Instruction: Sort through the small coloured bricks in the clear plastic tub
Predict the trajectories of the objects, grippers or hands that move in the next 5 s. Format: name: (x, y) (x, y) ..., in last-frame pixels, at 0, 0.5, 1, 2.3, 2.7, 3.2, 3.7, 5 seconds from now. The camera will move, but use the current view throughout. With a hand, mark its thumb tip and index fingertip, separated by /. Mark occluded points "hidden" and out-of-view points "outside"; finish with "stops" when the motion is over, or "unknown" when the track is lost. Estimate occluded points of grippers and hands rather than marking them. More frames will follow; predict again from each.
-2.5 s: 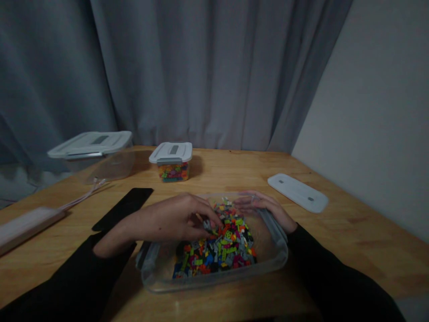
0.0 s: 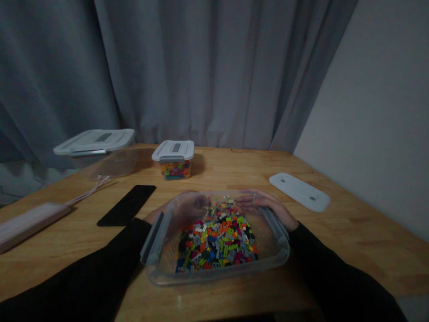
right hand: (254, 202)/(243, 193) (254, 202)/(243, 193) (253, 201)/(243, 193) (222, 206)/(220, 196) (220, 208)/(219, 203) (225, 206)/(223, 201) (236, 185)/(236, 180) (248, 205)/(242, 188)

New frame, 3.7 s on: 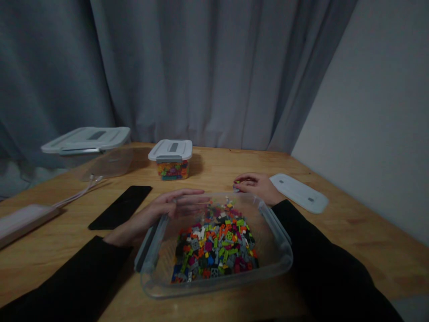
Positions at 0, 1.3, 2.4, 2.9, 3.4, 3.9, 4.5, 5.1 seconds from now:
yellow square brick: (230, 205) (230, 205) (232, 206) hidden hidden hidden (247, 207) (230, 226)
right hand: (236, 187)/(236, 182) (249, 208)/(242, 190) (227, 219)/(223, 206) (224, 219)/(220, 209) (228, 213)/(225, 212) (228, 206)/(227, 206) (248, 207)/(243, 198) (254, 189)/(253, 189)

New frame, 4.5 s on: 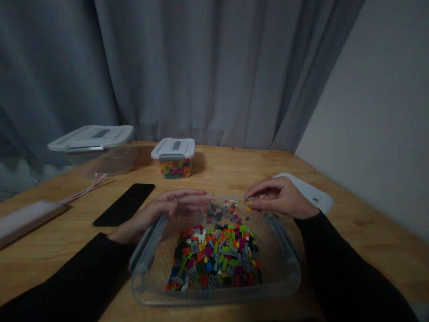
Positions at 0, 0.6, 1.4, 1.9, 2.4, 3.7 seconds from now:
yellow square brick: (249, 207) (231, 226) stops
right hand: (250, 208)/(245, 198) (257, 189)/(255, 188) (235, 210)/(234, 204) unknown

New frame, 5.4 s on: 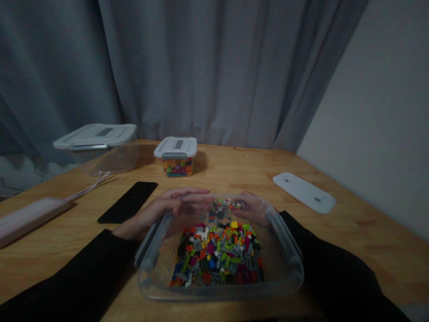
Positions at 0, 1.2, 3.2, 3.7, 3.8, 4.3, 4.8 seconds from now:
right hand: (233, 212)/(231, 206) (244, 210)/(238, 207) unknown

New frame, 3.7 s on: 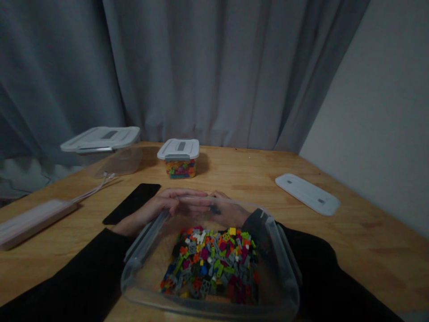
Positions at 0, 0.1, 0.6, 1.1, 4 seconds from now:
clear plastic tub of coloured bricks: (212, 257) (212, 257) (214, 251) (214, 250) (222, 251)
left hand: (171, 216)/(205, 196) (170, 216)/(205, 195) (177, 215)/(205, 195) (178, 215)/(205, 194) (210, 209)/(215, 200)

